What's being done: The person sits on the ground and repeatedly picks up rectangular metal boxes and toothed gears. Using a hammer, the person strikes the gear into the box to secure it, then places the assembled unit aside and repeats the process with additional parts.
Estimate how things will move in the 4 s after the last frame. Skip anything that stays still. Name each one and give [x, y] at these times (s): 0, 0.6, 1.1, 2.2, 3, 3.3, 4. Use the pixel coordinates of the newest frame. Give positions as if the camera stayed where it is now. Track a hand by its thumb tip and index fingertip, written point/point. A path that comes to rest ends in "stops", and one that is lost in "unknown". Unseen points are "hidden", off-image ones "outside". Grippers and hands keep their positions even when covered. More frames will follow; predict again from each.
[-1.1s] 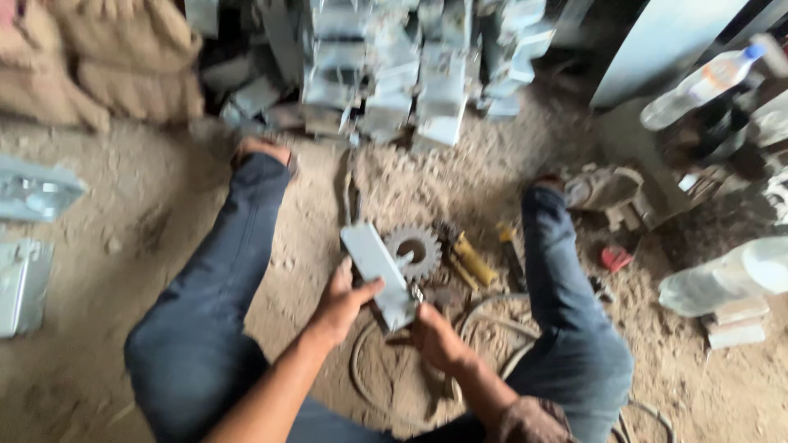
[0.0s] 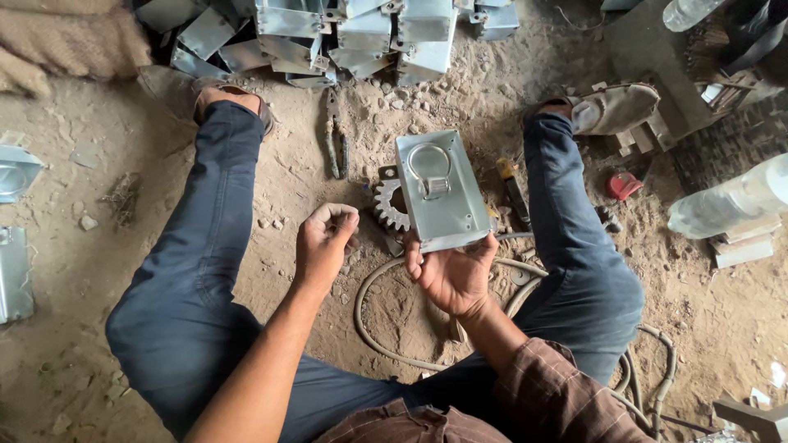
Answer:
rectangular metal box with ring: [441, 190] [445, 185] [408, 208] [368, 213] [374, 221] [369, 212] [374, 212]
wooden-handled hammer: [456, 322] [456, 322] [456, 322] [452, 270] [449, 255] [438, 242] [445, 238]
left hand: [355, 216]/[357, 217] [375, 225]/[362, 182] [393, 232]/[410, 190] [367, 223]/[391, 198] [380, 223]/[389, 208] [376, 228]/[392, 202] [381, 224]/[394, 203]
right hand: [491, 224]/[424, 216] [493, 217]/[427, 220] [491, 224]/[439, 250] [443, 250]/[447, 267] [447, 238]/[445, 252] stops

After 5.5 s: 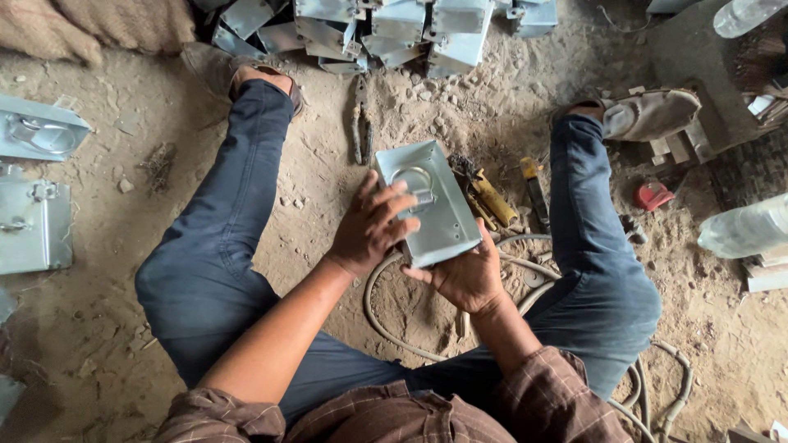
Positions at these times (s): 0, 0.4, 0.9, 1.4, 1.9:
rectangular metal box with ring: [427, 203] [437, 192] [399, 226] [392, 227] [390, 231]
left hand: [414, 233]/[415, 221] [387, 209]/[412, 214] [361, 198]/[357, 174] [347, 203]/[347, 171] [350, 191]/[352, 167]
right hand: [484, 216]/[428, 209] [485, 224]/[437, 209] [453, 247]/[412, 234] [443, 241]/[404, 231] [439, 244]/[401, 236]

